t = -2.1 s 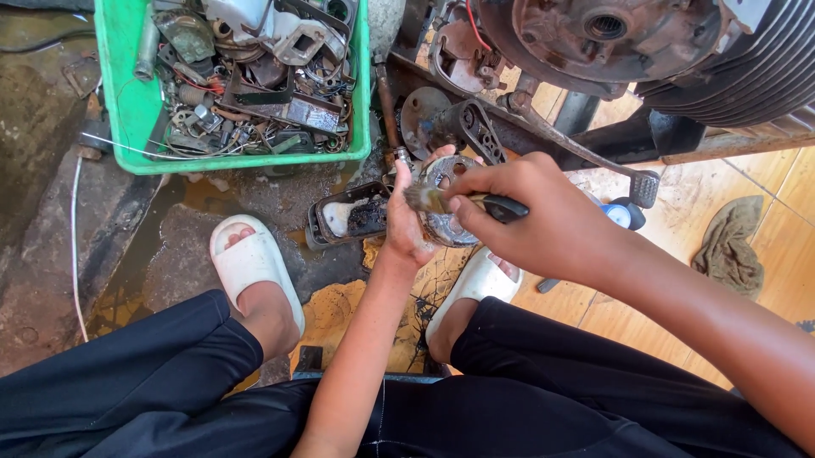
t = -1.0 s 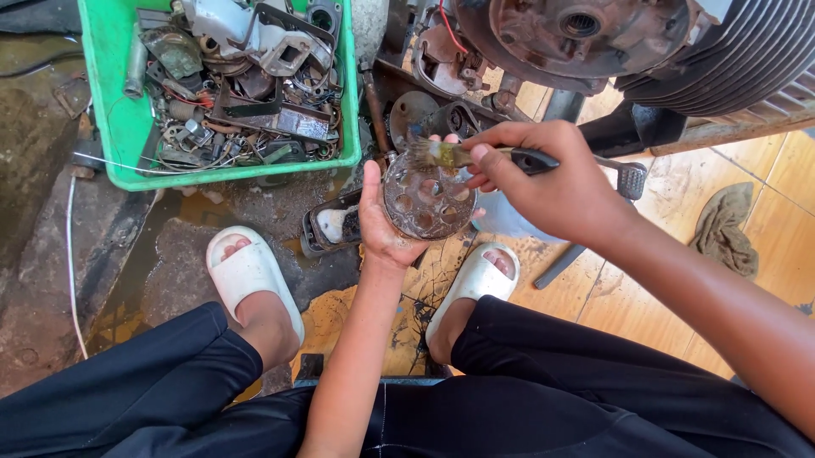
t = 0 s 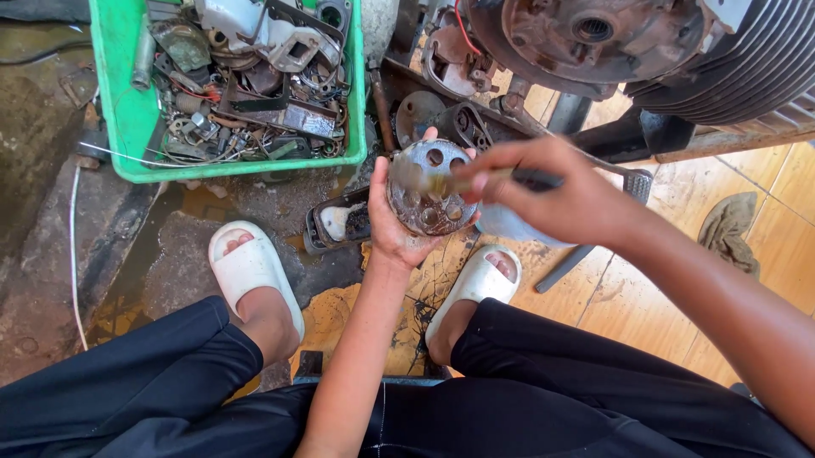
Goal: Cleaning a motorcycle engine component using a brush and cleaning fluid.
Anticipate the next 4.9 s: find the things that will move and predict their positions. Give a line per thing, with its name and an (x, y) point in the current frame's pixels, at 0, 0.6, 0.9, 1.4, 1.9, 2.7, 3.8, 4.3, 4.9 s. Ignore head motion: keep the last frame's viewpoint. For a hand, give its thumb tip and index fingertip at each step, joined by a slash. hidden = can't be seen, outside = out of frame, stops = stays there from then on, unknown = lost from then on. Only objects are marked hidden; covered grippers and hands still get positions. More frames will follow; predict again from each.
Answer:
round perforated metal clutch housing: (432, 187) (440, 197) (424, 188) (389, 175) (392, 176) (424, 187) (415, 180) stops
black-handled paintbrush: (476, 181) (490, 170) (490, 170) (473, 177) (472, 204) (491, 172) (512, 178) (481, 224) (477, 189)
left hand: (383, 156)/(431, 131) (399, 163)/(446, 157) (381, 161)/(419, 131) (337, 153)/(373, 119) (334, 158)/(376, 118) (374, 158)/(424, 125) (366, 158)/(411, 135) (367, 157)/(412, 133) (365, 157)/(409, 128)
right hand: (474, 181)/(448, 176) (480, 184)/(465, 178) (482, 185)/(466, 173) (463, 191)/(449, 170) (469, 201)/(450, 218) (490, 171)/(507, 187) (511, 175)/(527, 206) (469, 232)/(467, 247) (465, 206)/(457, 186)

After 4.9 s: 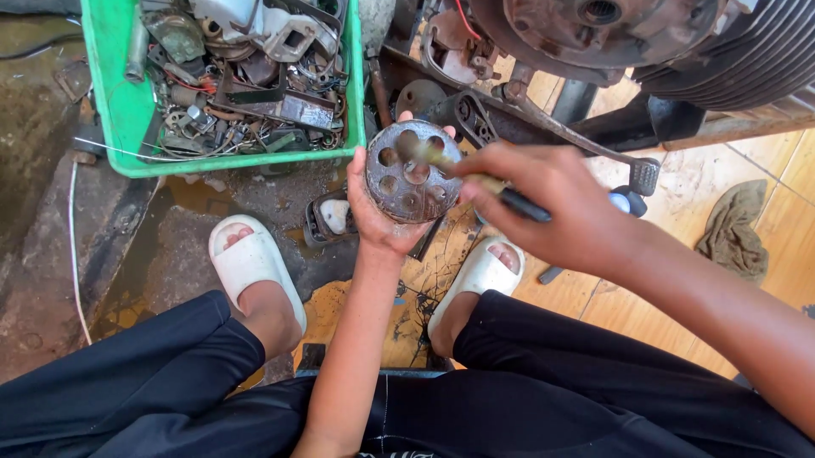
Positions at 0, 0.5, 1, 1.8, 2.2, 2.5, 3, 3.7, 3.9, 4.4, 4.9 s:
round perforated metal clutch housing: (413, 172) (423, 176) (425, 178) (421, 176) (411, 173) (418, 173) (418, 172) (402, 167) (394, 166) (402, 169) (416, 171)
black-handled paintbrush: (475, 178) (478, 198) (471, 178) (491, 155) (492, 138) (481, 137) (480, 193) (488, 195) (481, 203) (479, 202) (487, 185)
left hand: (360, 147)/(405, 116) (374, 149)/(420, 123) (376, 149)/(422, 119) (374, 151)/(417, 112) (368, 163)/(404, 120) (362, 169)/(398, 144) (353, 163)/(390, 119) (346, 151)/(408, 129) (341, 149)/(401, 128) (347, 151)/(401, 130) (363, 145)/(419, 124)
right hand: (463, 196)/(453, 176) (461, 198)/(458, 216) (460, 196)/(449, 201) (485, 143)/(486, 178) (490, 122)/(473, 144) (472, 135)/(458, 139) (466, 189)/(471, 217) (480, 201)/(478, 205) (462, 211)/(451, 219) (458, 212)/(451, 220) (477, 186)/(470, 198)

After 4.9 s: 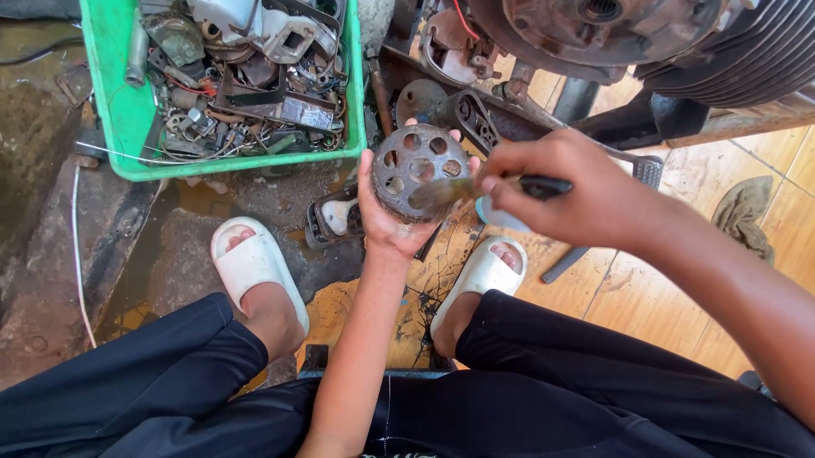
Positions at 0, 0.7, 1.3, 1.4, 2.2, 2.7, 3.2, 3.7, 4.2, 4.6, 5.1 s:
round perforated metal clutch housing: (419, 173) (432, 179) (433, 187) (434, 185) (427, 190) (412, 202) (401, 178) (403, 174) (408, 173) (424, 178) (430, 182)
black-handled paintbrush: (490, 187) (492, 179) (495, 155) (499, 199) (504, 151) (527, 145) (528, 144) (498, 191) (490, 193) (523, 148) (479, 183)
left hand: (366, 147)/(422, 126) (384, 153)/(433, 126) (390, 152)/(438, 122) (390, 152)/(443, 124) (381, 160)/(438, 149) (359, 172)/(444, 153) (349, 161)/(401, 127) (355, 158)/(415, 133) (359, 155)/(408, 139) (377, 153)/(425, 129) (384, 155)/(429, 148)
right hand: (481, 188)/(473, 201) (483, 177)/(483, 200) (484, 166)/(468, 161) (477, 199)/(485, 227) (492, 155)/(476, 151) (521, 141)/(495, 141) (521, 141)/(496, 139) (483, 190)/(470, 208) (476, 196)/(457, 201) (514, 149)/(503, 143) (466, 195)/(442, 179)

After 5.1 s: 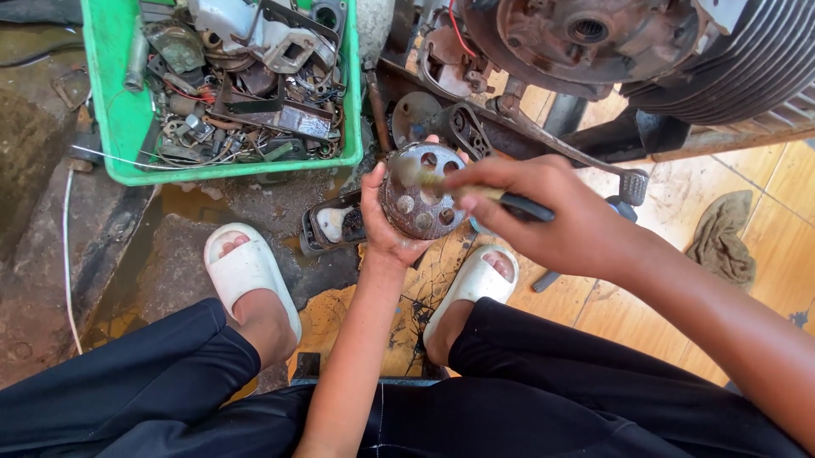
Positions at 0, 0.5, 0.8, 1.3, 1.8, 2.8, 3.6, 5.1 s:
round perforated metal clutch housing: (425, 191) (428, 194) (419, 190) (411, 187) (415, 193) (408, 192) (424, 192) (420, 187)
black-handled paintbrush: (474, 192) (503, 189) (495, 201) (483, 206) (482, 217) (495, 191) (482, 197) (468, 211)
left hand: (381, 164)/(424, 158) (386, 168)/(439, 143) (378, 166)/(426, 140) (371, 164)/(418, 136) (377, 171)/(424, 144) (364, 166)/(420, 136) (385, 165)/(434, 138) (375, 170)/(418, 139)
right hand: (461, 203)/(438, 188) (489, 193)/(487, 206) (483, 211)/(468, 215) (462, 216)/(446, 222) (462, 229)/(450, 233) (485, 191)/(464, 193) (472, 205)/(446, 195) (459, 207)/(470, 239)

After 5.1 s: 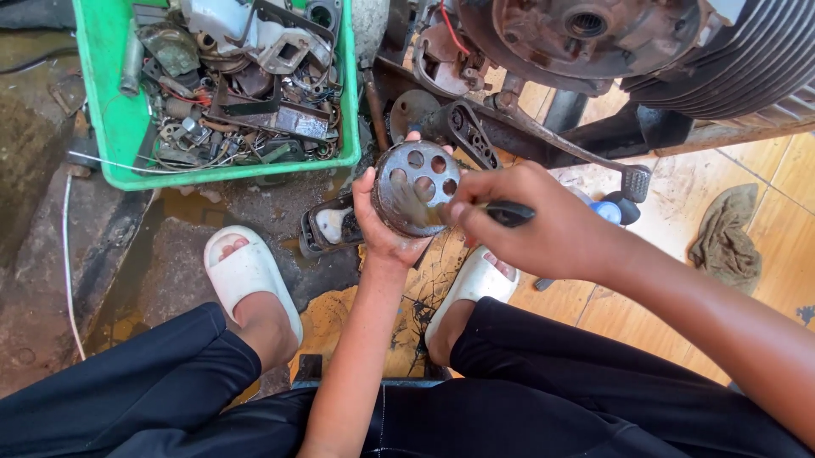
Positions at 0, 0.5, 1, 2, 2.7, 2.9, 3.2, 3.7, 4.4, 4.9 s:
round perforated metal clutch housing: (418, 187) (416, 183) (406, 199) (372, 206) (393, 208) (391, 200) (393, 200) (407, 189) (427, 174) (433, 177)
black-handled paintbrush: (465, 212) (477, 199) (481, 194) (450, 226) (473, 186) (493, 209) (499, 200) (495, 194) (460, 238) (463, 196)
left hand: (371, 170)/(415, 138) (371, 163)/(408, 132) (362, 171)/(413, 163) (356, 172)/(396, 183) (363, 168)/(373, 166) (369, 166)/(400, 182) (365, 164)/(402, 171) (372, 156)/(393, 162) (361, 159)/(391, 139) (379, 155)/(393, 160)
right hand: (456, 208)/(467, 241) (459, 191)/(456, 210) (466, 189)/(461, 206) (450, 224)/(421, 221) (464, 196)/(443, 189) (477, 198)/(455, 203) (484, 195)/(479, 212) (484, 203)/(473, 206) (447, 236)/(441, 241) (453, 212)/(457, 204)

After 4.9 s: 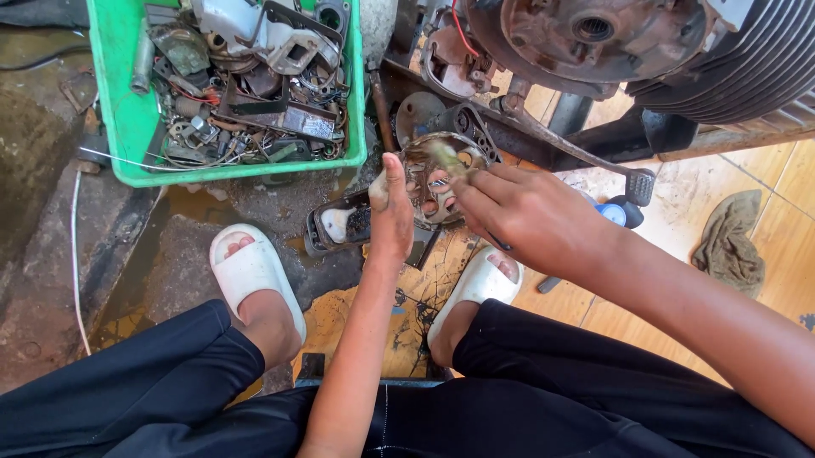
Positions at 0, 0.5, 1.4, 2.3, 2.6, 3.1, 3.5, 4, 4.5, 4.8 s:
black-handled paintbrush: (471, 197) (462, 233) (462, 231) (456, 233) (460, 215) (441, 213) (450, 193) (456, 226) (454, 183) (452, 188)
left hand: (388, 156)/(401, 161) (387, 160)/(412, 173) (386, 153)/(420, 165) (389, 155)/(425, 162) (377, 156)/(411, 159) (389, 150)/(422, 160) (396, 150)/(420, 160) (402, 157)/(420, 169) (397, 153)/(417, 164) (397, 159)/(420, 171)
right hand: (462, 213)/(466, 204) (458, 234)/(468, 247) (454, 234)/(468, 241) (453, 231)/(463, 238) (448, 222)/(466, 226) (433, 223)/(438, 224) (442, 208)/(449, 209) (456, 229)/(463, 240) (439, 204)/(450, 204) (441, 199)/(451, 209)

